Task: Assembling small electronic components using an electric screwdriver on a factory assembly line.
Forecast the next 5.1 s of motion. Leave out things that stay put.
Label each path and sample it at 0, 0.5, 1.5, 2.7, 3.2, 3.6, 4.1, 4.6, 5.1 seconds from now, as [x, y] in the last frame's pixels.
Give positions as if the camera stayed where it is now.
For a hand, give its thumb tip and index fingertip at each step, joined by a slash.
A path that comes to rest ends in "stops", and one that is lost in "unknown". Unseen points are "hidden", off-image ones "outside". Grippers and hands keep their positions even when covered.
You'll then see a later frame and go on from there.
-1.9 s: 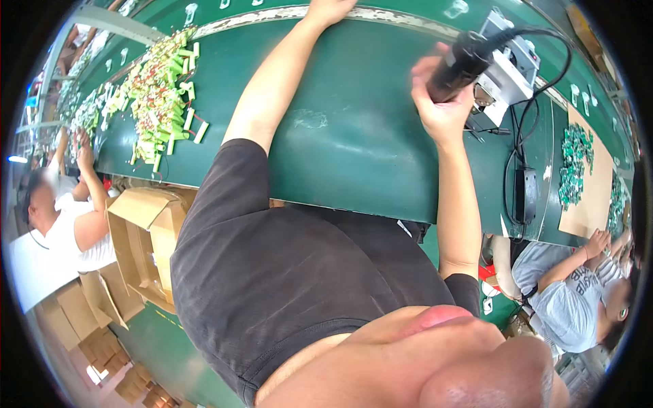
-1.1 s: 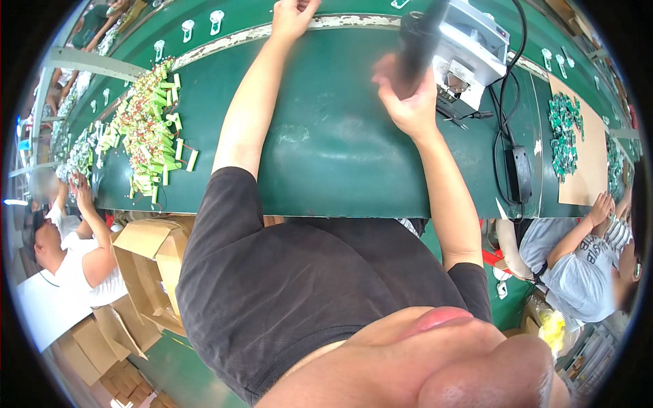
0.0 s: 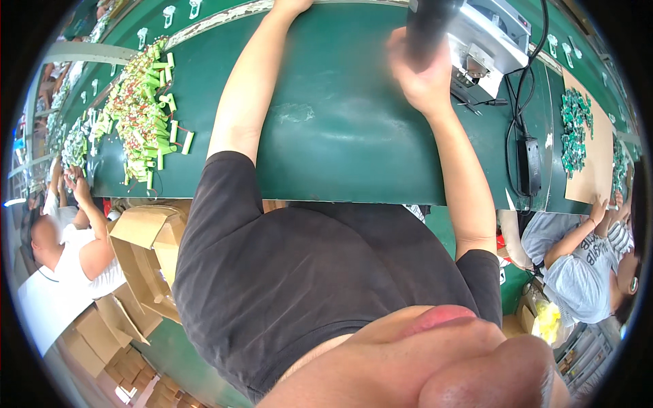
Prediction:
black electric screwdriver: [426, 26] [408, 33] [537, 77] [470, 64] [464, 68] [479, 59] [467, 55] [551, 98] [495, 67]
clear housing with green circuit board: hidden hidden [401, 68] [404, 94] [403, 94] hidden hidden hidden hidden
left hand: outside outside [397, 101]/[395, 92] [394, 122]/[397, 104] [396, 123]/[400, 105] [373, 39]/[371, 17] outside [366, 15]/[379, 1] [385, 103]/[396, 92]
right hand: [393, 55]/[402, 24] [384, 62]/[401, 18] [517, 49]/[562, 37] [431, 55]/[475, 12] [419, 65]/[463, 27] [425, 54]/[470, 31] [408, 62]/[427, 28] [546, 73]/[567, 59] [474, 41]/[499, 7]

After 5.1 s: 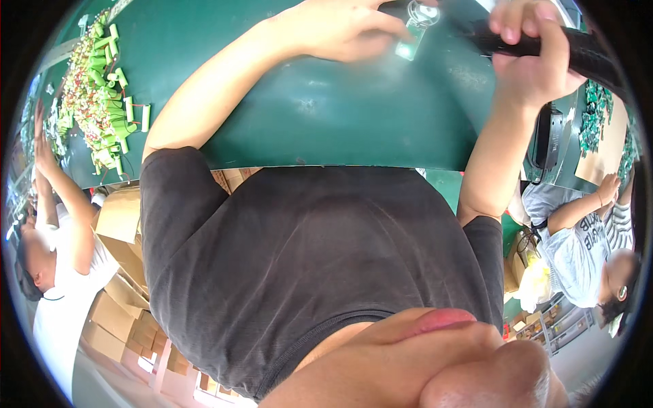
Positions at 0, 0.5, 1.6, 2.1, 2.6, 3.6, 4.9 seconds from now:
black electric screwdriver: [559, 45] [525, 26] [505, 7] [609, 100] [561, 41] [514, 16] [528, 19]
clear housing with green circuit board: hidden hidden hidden outside [413, 22] [415, 25] hidden
left hand: [390, 45]/[407, 32] [399, 59]/[407, 39] unknown

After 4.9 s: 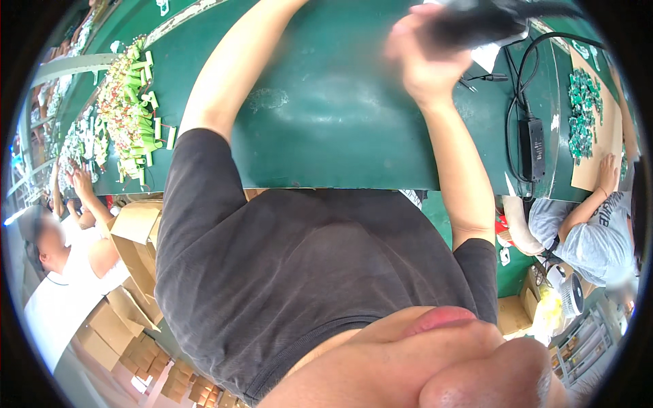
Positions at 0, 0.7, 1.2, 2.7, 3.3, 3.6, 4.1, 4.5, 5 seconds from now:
black electric screwdriver: [469, 28] [512, 36] [458, 31] [454, 27] [545, 57] [509, 36] [459, 33] [446, 30] [445, 34]
clear housing with green circuit board: hidden [374, 56] [382, 67] hidden hidden hidden hidden hidden hidden
clear housing with green circuit board: hidden hidden hidden hidden [382, 50] [384, 62] [387, 66] stops
left hand: outside [375, 84]/[377, 63] [376, 97]/[378, 81] outside [375, 87]/[376, 82] [377, 82]/[382, 61] [374, 87]/[378, 71] [375, 88]/[382, 74] [378, 89]/[382, 76]
right hand: [397, 27]/[417, 9] [487, 15]/[481, 15] [414, 13]/outside [383, 27]/[405, 8] unknown

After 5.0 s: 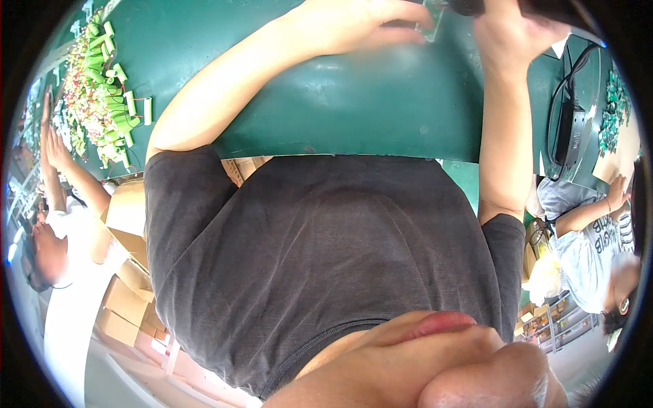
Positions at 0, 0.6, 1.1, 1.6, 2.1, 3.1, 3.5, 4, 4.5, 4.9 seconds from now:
black electric screwdriver: [536, 8] [528, 13] [561, 26] outside hidden [560, 14] [545, 8] [572, 30] outside hidden
clear housing with green circuit board: [433, 16] [422, 13] outside hidden hidden hidden hidden hidden hidden hidden
clear housing with green circuit board: hidden hidden hidden hidden hidden [433, 14] [433, 15] outside hidden hidden
left hand: [418, 37]/[426, 22] [419, 31]/[431, 11] outside unknown

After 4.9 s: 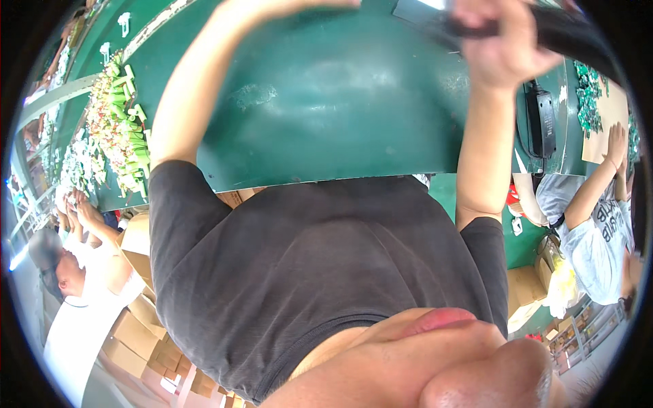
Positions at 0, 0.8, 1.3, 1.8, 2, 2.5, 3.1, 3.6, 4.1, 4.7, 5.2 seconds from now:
black electric screwdriver: [546, 31] outside outside [457, 10] [443, 10] [439, 17] [448, 19] [398, 17] [390, 19] [530, 34] [487, 15]
left hand: [350, 1]/outside [375, 78]/[375, 58] [378, 79]/[375, 63] [376, 71]/[373, 56] [374, 66]/[371, 51] [374, 67]/[390, 44] [369, 66]/[384, 46] outside outside [375, 43]/[363, 31] [374, 76]/[387, 54]

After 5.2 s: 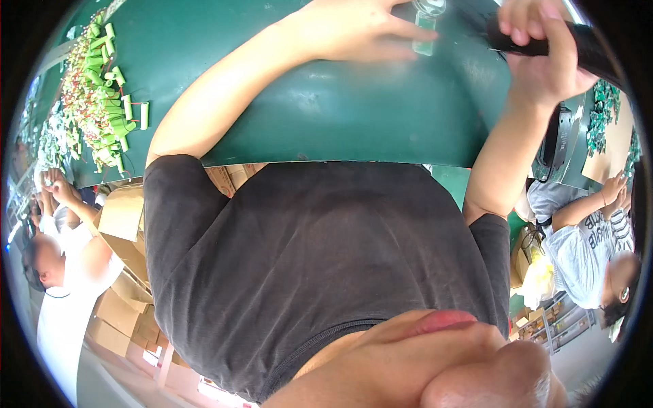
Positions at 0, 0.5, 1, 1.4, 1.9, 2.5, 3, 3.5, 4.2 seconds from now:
black electric screwdriver: [569, 47] [542, 31] [526, 22] [544, 33] outside [603, 101] [589, 48] [540, 26] [524, 5]
clear housing with green circuit board: [426, 22] [427, 26] [424, 29] outside hidden hidden hidden hidden hidden
left hand: [408, 54]/[429, 33] [404, 51]/[425, 35] [406, 51]/[420, 34] outside unknown

